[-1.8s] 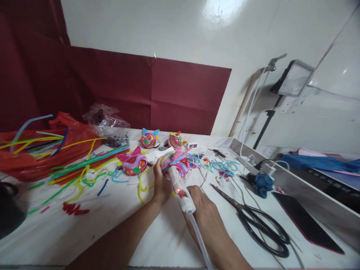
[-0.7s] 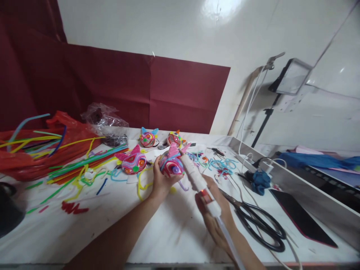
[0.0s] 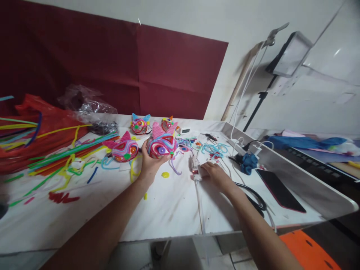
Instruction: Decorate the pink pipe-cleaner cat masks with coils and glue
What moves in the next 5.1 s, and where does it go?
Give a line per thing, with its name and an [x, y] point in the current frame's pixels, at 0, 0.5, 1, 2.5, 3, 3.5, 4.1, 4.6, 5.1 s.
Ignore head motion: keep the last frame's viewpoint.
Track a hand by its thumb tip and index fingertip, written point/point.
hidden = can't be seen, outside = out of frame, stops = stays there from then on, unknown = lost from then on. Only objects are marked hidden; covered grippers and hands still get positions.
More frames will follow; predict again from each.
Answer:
pink pipe-cleaner cat mask: [162, 144] [172, 150] [181, 152] [184, 154] stops
yellow pipe-cleaner coil: [165, 175] [165, 175] hidden [160, 154] [161, 145] [166, 146] stops
left hand: [170, 155]/[150, 140] [178, 163]/[162, 143] [178, 170]/[169, 144] [165, 154]/[158, 154] [166, 146]/[159, 146] [168, 146]/[165, 145] [168, 148]/[166, 147] stops

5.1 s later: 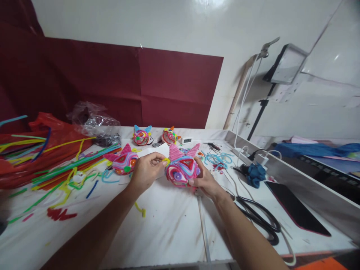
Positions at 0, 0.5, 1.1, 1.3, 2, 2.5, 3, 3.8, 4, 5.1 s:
left hand: [166, 162]/[166, 162] [166, 162]/[166, 160] [166, 164]/[165, 160] [164, 161]/[164, 161] [162, 161]/[164, 164] [161, 162]/[164, 166] [161, 163]/[164, 166] [161, 163]/[163, 165] [161, 163]/[163, 164] [177, 176]/[171, 163]
right hand: [187, 183]/[187, 159] [187, 183]/[185, 156] [187, 182]/[186, 157] [187, 182]/[186, 156] [187, 182]/[187, 156] [187, 182]/[187, 158] [186, 182]/[186, 156] [186, 183]/[185, 154] [186, 182]/[185, 153] [181, 176]/[188, 149]

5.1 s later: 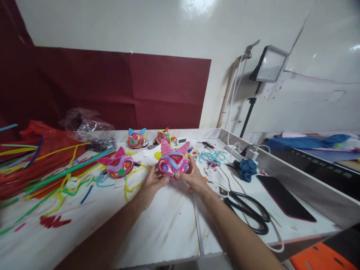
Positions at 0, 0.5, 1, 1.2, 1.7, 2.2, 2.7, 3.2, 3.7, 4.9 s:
pink pipe-cleaner cat mask: [173, 163] [169, 164] [170, 168] [171, 168] [170, 168] [169, 168] [169, 169] [169, 169] [169, 169] [150, 159]
yellow pipe-cleaner coil: [158, 155] [153, 158] [154, 160] [154, 160] [154, 161] [153, 162] [153, 161] [153, 162] [152, 162] [134, 154]
left hand: [170, 175]/[165, 164] [170, 175]/[165, 161] [169, 175]/[165, 164] [169, 175]/[165, 164] [170, 176]/[166, 165] [168, 175]/[165, 165] [167, 175]/[166, 164] [167, 175]/[164, 165] [166, 174]/[164, 164] [151, 164]/[145, 158]
right hand: [174, 176]/[181, 149] [169, 180]/[180, 150] [184, 158]/[181, 157] [183, 159]/[182, 160] [183, 161]/[182, 162] [183, 160]/[181, 159] [184, 160]/[183, 160] [183, 161]/[183, 162] [186, 158]/[184, 157] [184, 182]/[179, 184]

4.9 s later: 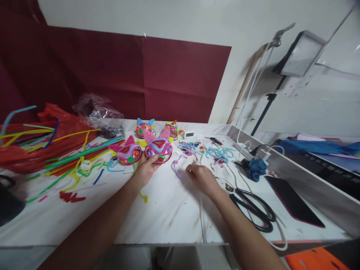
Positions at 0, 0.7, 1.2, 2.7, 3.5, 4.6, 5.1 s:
white hot glue gun: [219, 182] [207, 172] [203, 167] stops
pink pipe-cleaner cat mask: [159, 149] [162, 150] [165, 154] stops
yellow pipe-cleaner coil: [143, 143] [147, 145] [151, 148] [153, 152] [156, 149] [154, 151] [152, 150]
left hand: [159, 154]/[153, 147] [161, 157]/[155, 150] [165, 160]/[160, 153] [166, 163]/[163, 156] [163, 157]/[165, 154] [167, 162]/[165, 155] [164, 160]/[163, 153]
right hand: [190, 174]/[185, 175] [200, 180]/[194, 175] [171, 167]/[177, 150] [171, 170]/[176, 158] [174, 166]/[177, 159] [173, 168]/[176, 160] [179, 164]/[179, 155]

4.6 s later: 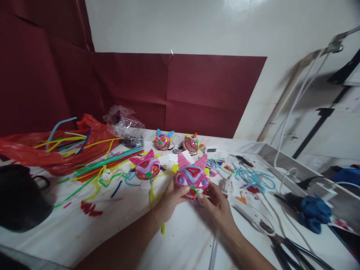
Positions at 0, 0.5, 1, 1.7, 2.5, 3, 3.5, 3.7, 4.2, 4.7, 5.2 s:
pink pipe-cleaner cat mask: [192, 178] [190, 177] [188, 176] [185, 173] [188, 176] [187, 173] [181, 170] [182, 170] stops
yellow pipe-cleaner coil: [175, 168] [173, 167] [171, 167] [169, 165] [171, 167] [172, 166] [167, 164] stops
small dark craft piece: hidden hidden hidden hidden hidden hidden hidden hidden [203, 159] [208, 161] [214, 164]
left hand: [190, 185]/[187, 174] [188, 183]/[185, 172] [187, 183]/[184, 174] [184, 179]/[179, 172] [187, 182]/[183, 173] [186, 180]/[181, 173] [180, 176]/[175, 170] [181, 176]/[176, 169] [184, 177]/[179, 169] stops
right hand: [198, 193]/[199, 181] [205, 189]/[203, 176] [207, 186]/[203, 190] [214, 181]/[212, 187] [210, 182]/[209, 188] [208, 187]/[205, 191] [218, 170]/[215, 175] [207, 161]/[209, 157] [203, 163]/[204, 159] unknown

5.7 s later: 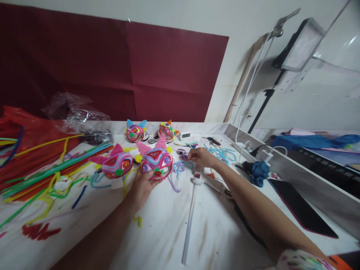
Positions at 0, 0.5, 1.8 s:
pink pipe-cleaner cat mask: [156, 161] [167, 172] [161, 168]
yellow pipe-cleaner coil: [138, 158] [148, 164] [144, 161]
small dark craft piece: [186, 157] hidden [184, 145]
left hand: [154, 168]/[151, 163] [163, 180]/[163, 168] [156, 174]/[155, 165]
right hand: [188, 161]/[187, 161] [177, 152]/[178, 150] [179, 137]/[180, 136]

